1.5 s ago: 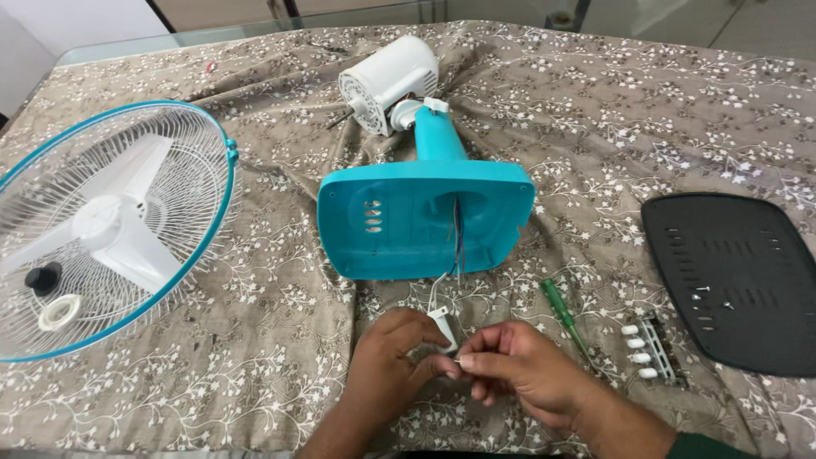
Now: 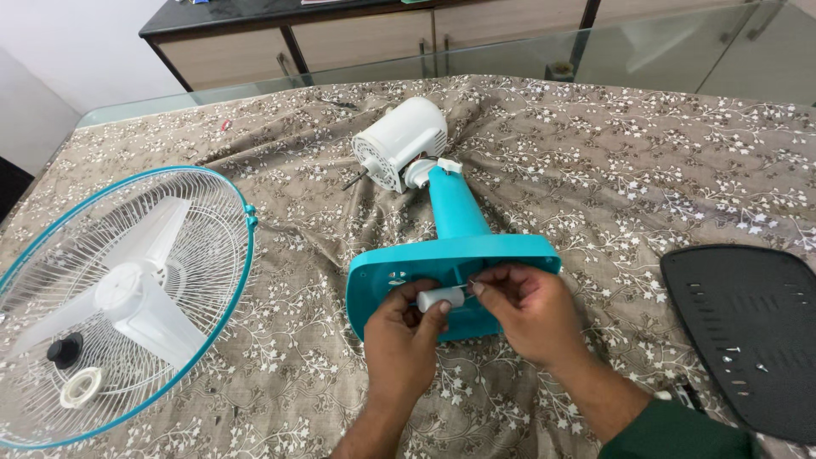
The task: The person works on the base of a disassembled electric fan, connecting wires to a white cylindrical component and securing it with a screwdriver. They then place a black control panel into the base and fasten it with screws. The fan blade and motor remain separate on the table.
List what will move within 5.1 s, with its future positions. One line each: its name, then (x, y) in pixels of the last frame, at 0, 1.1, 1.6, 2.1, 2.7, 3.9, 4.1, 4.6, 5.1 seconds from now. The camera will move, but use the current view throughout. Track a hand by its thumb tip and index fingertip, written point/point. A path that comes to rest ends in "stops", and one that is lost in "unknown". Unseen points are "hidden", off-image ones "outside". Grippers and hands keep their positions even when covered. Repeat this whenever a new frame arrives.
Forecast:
green screwdriver: (584, 365) (584, 365) (584, 365) (584, 365) hidden (567, 331) (558, 311) (526, 337) (513, 320)
right hand: (482, 290)/(480, 285) (466, 298)/(473, 290) (466, 297)/(474, 290) (464, 290)/(466, 276) (519, 313)/(519, 295) (576, 335)/(572, 297) (571, 319)/(579, 306) (519, 347)/(532, 342) (527, 344)/(519, 320)

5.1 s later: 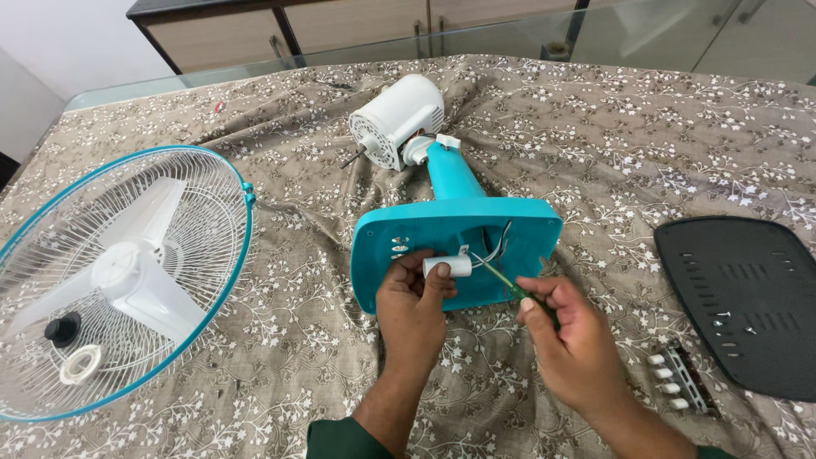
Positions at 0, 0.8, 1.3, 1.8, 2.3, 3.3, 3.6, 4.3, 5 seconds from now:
green screwdriver: (513, 286) (508, 290) (503, 307) (494, 298) (494, 299) (498, 306) (496, 307) (492, 302) (503, 264)
right hand: (527, 307)/(519, 285) (518, 303)/(511, 283) (509, 292)/(489, 308) (501, 305)/(495, 314) (495, 304)/(489, 315) (503, 289)/(485, 309) (499, 289)/(485, 310) (497, 285)/(484, 309) (503, 271)/(490, 296)

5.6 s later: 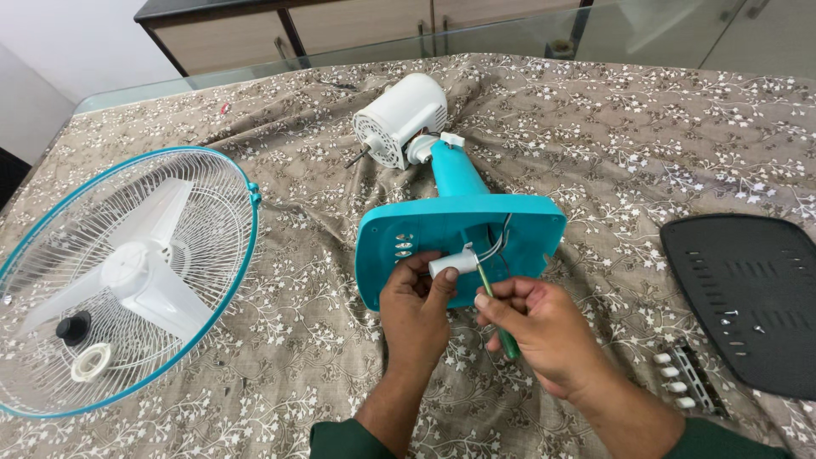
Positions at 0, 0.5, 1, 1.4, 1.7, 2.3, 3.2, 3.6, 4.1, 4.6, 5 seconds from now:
green screwdriver: (495, 309) (503, 302) (486, 306) (479, 305) (496, 304) (519, 295) (503, 288) (505, 292) (508, 289) (501, 273) (491, 266)
left hand: (453, 270)/(441, 258) (454, 273)/(442, 261) (456, 273)/(444, 261) (457, 274)/(444, 262) (460, 274)/(446, 253) (466, 278)/(463, 238) (469, 276)/(467, 239) (469, 280)/(467, 243) stops
right hand: (483, 300)/(479, 298) (512, 277)/(480, 287) (494, 290)/(472, 288) (474, 282)/(465, 288) (477, 284)/(474, 282) (510, 257)/(491, 278) (514, 293)/(501, 291) (514, 289)/(500, 289) (500, 294)/(506, 282) (499, 283)/(504, 270) (496, 279)/(501, 266)

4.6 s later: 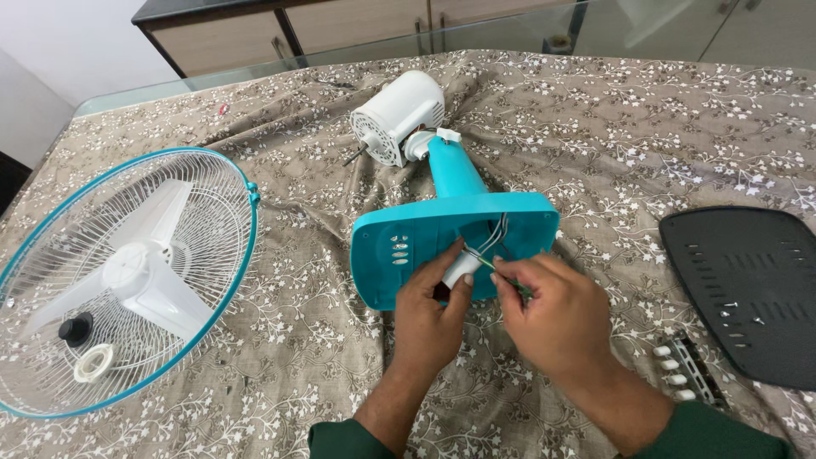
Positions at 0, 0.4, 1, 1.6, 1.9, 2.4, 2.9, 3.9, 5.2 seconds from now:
white cylindrical capacitor: (462, 268) (462, 268) (464, 269) (463, 266) (464, 266) (465, 266) (465, 267) (466, 263) (497, 315)
green screwdriver: (497, 270) (487, 263) (491, 287) (485, 317) (486, 316) (487, 315) (495, 311) (517, 308) (530, 317)
left hand: (469, 277)/(461, 241) (468, 278)/(461, 243) (470, 277)/(466, 233) (469, 281)/(465, 237) (472, 281)/(465, 238) (472, 281)/(466, 237) (473, 281)/(467, 241) (473, 264)/(473, 246) (496, 323)/(500, 306)
right hand: (495, 280)/(500, 266) (492, 276)/(496, 263) (495, 278)/(479, 295) (496, 308)/(470, 301) (499, 308)/(469, 301) (495, 306)/(474, 300) (474, 301)/(483, 289) (511, 292)/(500, 313) (507, 324)/(520, 317)

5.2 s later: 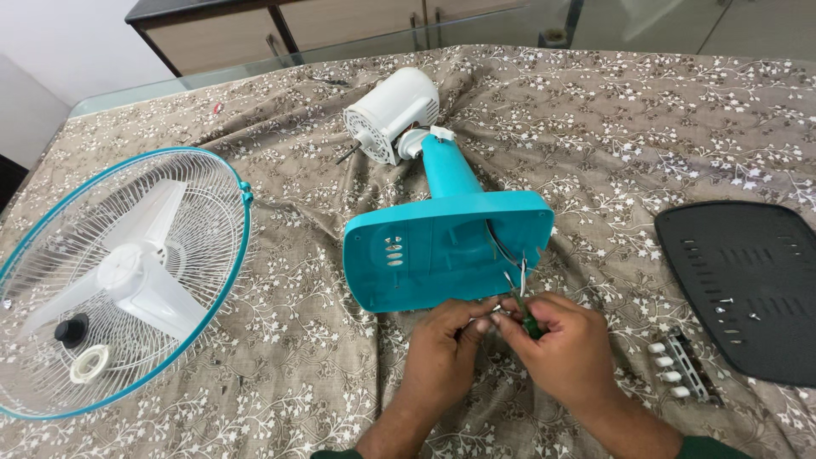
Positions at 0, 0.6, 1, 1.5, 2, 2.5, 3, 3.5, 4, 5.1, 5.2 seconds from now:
white cylindrical capacitor: (491, 312) (485, 318) (459, 287) (448, 276) (462, 275) (467, 293) (466, 265) (462, 254) stops
green screwdriver: (524, 314) (521, 316) (523, 316) (514, 304) (496, 271) (505, 277) (517, 277) (490, 257) (475, 249) (494, 246) (497, 247)
left hand: (490, 320)/(494, 303) (492, 330)/(494, 319) (470, 299)/(457, 269) (457, 281)/(438, 272) (479, 289)/(454, 252) (466, 298)/(437, 254) (460, 266)/(437, 245) (459, 263)/(434, 242) (454, 261)/(432, 244) (460, 261)/(447, 228) (458, 260)/(450, 228)
right hand: (501, 321)/(514, 313) (508, 325)/(530, 324) (507, 329)/(516, 325) (496, 320)/(499, 316) (480, 288)/(476, 283) (496, 298)/(488, 294) (500, 294)/(499, 284) (474, 275)/(479, 270) (454, 258)/(458, 261) (460, 250)/(464, 258) (461, 252)/(464, 261)

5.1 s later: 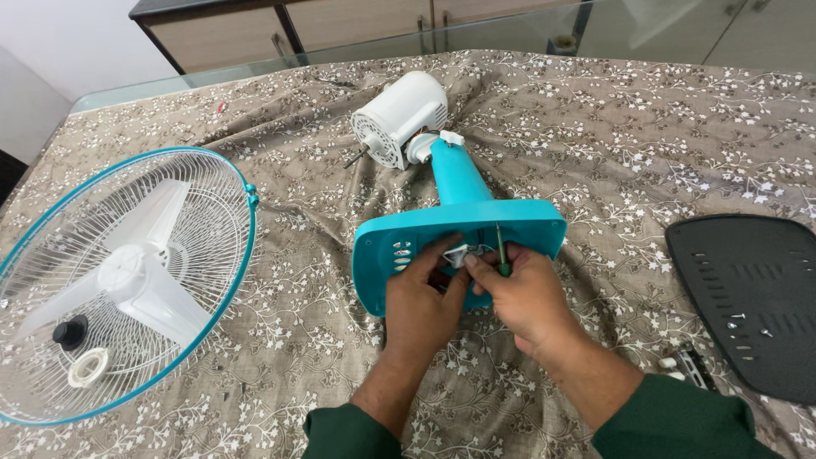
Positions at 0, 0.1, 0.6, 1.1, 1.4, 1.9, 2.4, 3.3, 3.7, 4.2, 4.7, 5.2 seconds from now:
green screwdriver: (502, 255) (505, 255) (501, 251) (513, 294) (509, 290) (492, 286) (496, 305) (491, 309) stops
right hand: (468, 258)/(471, 266) (469, 260)/(472, 269) (504, 263)/(491, 272) (501, 301)/(509, 282) (493, 294)/(503, 279) (495, 291)/(487, 294) (500, 294)/(483, 298) (495, 287)/(483, 301) (484, 291)/(481, 305) (484, 290)/(481, 301) stops

